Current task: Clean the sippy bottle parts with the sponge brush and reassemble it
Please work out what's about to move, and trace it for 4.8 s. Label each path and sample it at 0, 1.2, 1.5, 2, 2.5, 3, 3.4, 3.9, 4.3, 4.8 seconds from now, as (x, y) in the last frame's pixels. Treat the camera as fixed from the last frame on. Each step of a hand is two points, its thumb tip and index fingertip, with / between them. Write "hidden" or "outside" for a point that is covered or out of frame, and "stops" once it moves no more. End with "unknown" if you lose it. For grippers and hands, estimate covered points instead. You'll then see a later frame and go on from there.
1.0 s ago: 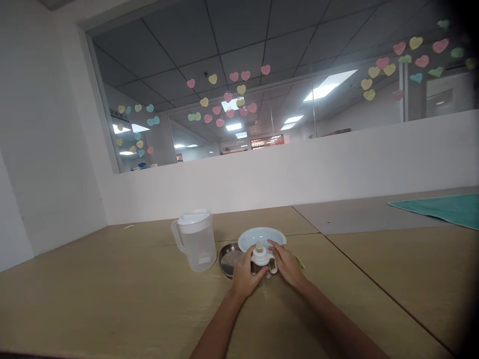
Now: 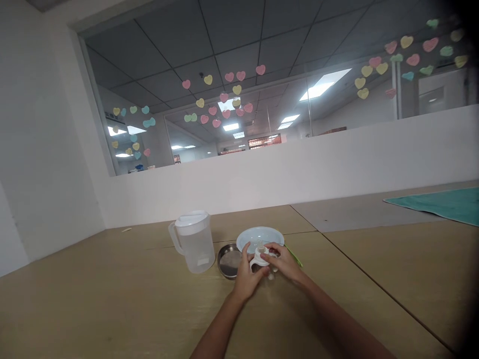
white screw ring: (262, 253) (261, 252) (262, 254) (272, 243) (289, 231) (276, 241) (276, 240) (286, 234) (290, 233) (277, 238)
clear silicone nipple: (261, 248) (261, 244) (262, 251) (269, 247) (288, 234) (275, 244) (276, 241) (286, 235) (290, 235) (277, 238)
left hand: (268, 268)/(251, 243) (267, 267)/(257, 245) (267, 268)/(258, 246) (267, 268)/(257, 246) (267, 268)/(258, 247) stops
right hand: (262, 254)/(262, 249) (270, 252)/(266, 240) (266, 254)/(263, 246) (272, 251)/(273, 239) (283, 236)/(289, 230) (275, 244)/(276, 239) (273, 242)/(274, 240) (284, 234)/(282, 239) (286, 231)/(286, 237) (274, 239)/(274, 237)

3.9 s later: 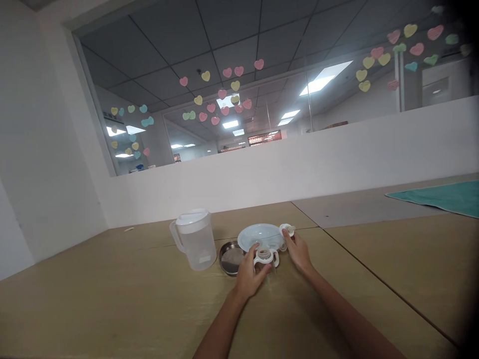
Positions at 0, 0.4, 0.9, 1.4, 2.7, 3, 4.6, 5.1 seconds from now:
white screw ring: (287, 230) (291, 229) (278, 234) (277, 235) (282, 238) (285, 236) (285, 239) (285, 241)
clear silicone nipple: (287, 231) (290, 231) (278, 234) (278, 235) (281, 237) hidden hidden hidden
right hand: (285, 230)/(283, 236) (286, 228)/(286, 233) (274, 236)/(274, 234) (273, 238)/(275, 239) (276, 237)/(279, 233) (281, 233)/(282, 235) (278, 237)/(282, 244) (277, 238)/(281, 241)

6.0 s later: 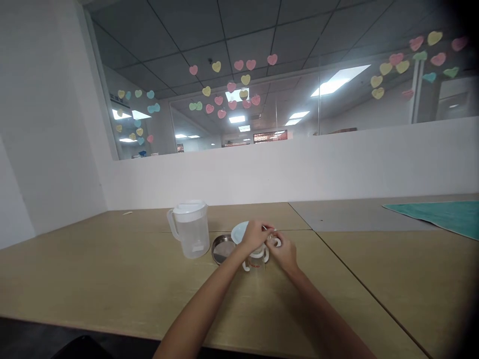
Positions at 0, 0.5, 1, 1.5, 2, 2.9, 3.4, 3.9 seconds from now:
clear silicone nipple: (271, 234) (238, 231) (249, 238) stops
translucent lidded pitcher: (192, 229) (192, 229) (189, 227) (202, 222) (219, 225) (217, 221) (191, 223) (191, 227)
left hand: (273, 228)/(275, 228) (237, 234)/(237, 226) (203, 233)/(175, 233) (210, 235)/(191, 224) (223, 240)/(212, 223) (219, 239)/(197, 225) (205, 234)/(177, 236) (205, 234)/(178, 238)
right hand: (267, 237)/(270, 235) (274, 238)/(275, 234) (266, 233)/(264, 232) (263, 234)/(261, 239) (263, 238)/(265, 250) stops

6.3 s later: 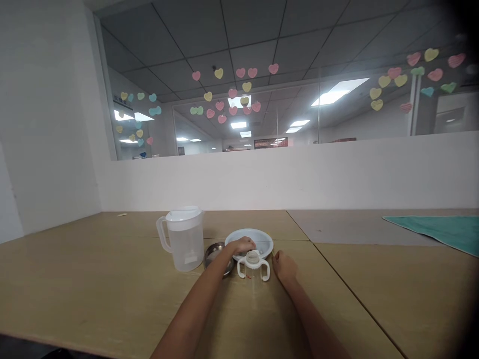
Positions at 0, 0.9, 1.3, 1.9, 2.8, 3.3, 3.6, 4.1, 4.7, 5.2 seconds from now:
clear dome cap: hidden (228, 234) (227, 237) (211, 234) hidden hidden hidden hidden hidden hidden
yellow sponge brush with green handle: hidden (288, 226) (258, 236) (255, 242) (263, 235) (263, 236) (265, 238) (264, 243) (256, 247) (254, 244)
right hand: (276, 256)/(276, 260) (297, 240)/(292, 245) (267, 242)/(268, 246) (273, 246)/(271, 247) (278, 242)/(276, 242) (280, 236)/(280, 239) (278, 235)/(281, 235) (275, 235)/(276, 237) (266, 244)/(264, 244) (262, 246)/(260, 244)

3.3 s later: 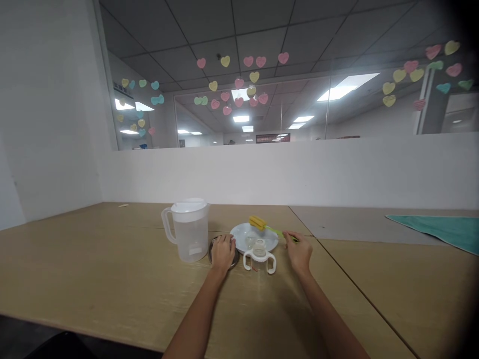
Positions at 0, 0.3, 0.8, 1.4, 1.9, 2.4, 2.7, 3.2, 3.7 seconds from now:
clear dome cap: hidden hidden hidden hidden hidden (236, 222) (236, 228) (234, 234) (219, 238)
yellow sponge brush with green handle: (269, 229) (271, 232) (270, 237) (261, 240) (260, 237) (257, 229) (256, 233) (255, 235) (268, 227)
left hand: (234, 239)/(234, 237) (235, 240)/(236, 239) (235, 240)/(236, 240) (235, 239)/(237, 241) (235, 239)/(237, 240) (232, 235)/(232, 224) (234, 236)/(230, 224) (229, 232)/(229, 229) (222, 239)/(221, 229)
right hand: (286, 230)/(286, 233) (285, 229)/(287, 229) (282, 229)/(282, 231) (272, 237)/(269, 238) (268, 240)/(265, 237) (277, 232)/(274, 233) (276, 233)/(273, 232) (275, 234)/(271, 232) (283, 230)/(283, 231)

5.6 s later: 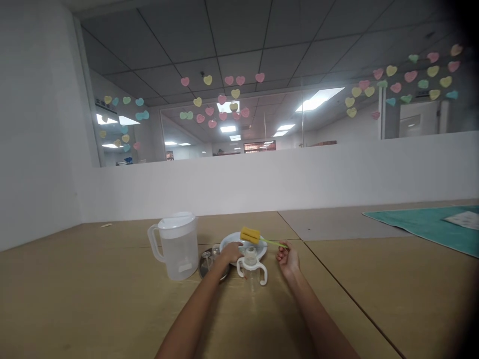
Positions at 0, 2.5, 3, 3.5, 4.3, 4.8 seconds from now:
yellow sponge brush with green handle: hidden (253, 240) (254, 238) (253, 241) (266, 245) (261, 249)
left hand: (242, 254)/(244, 248) (228, 244)/(225, 244) (228, 244)/(224, 244) unknown

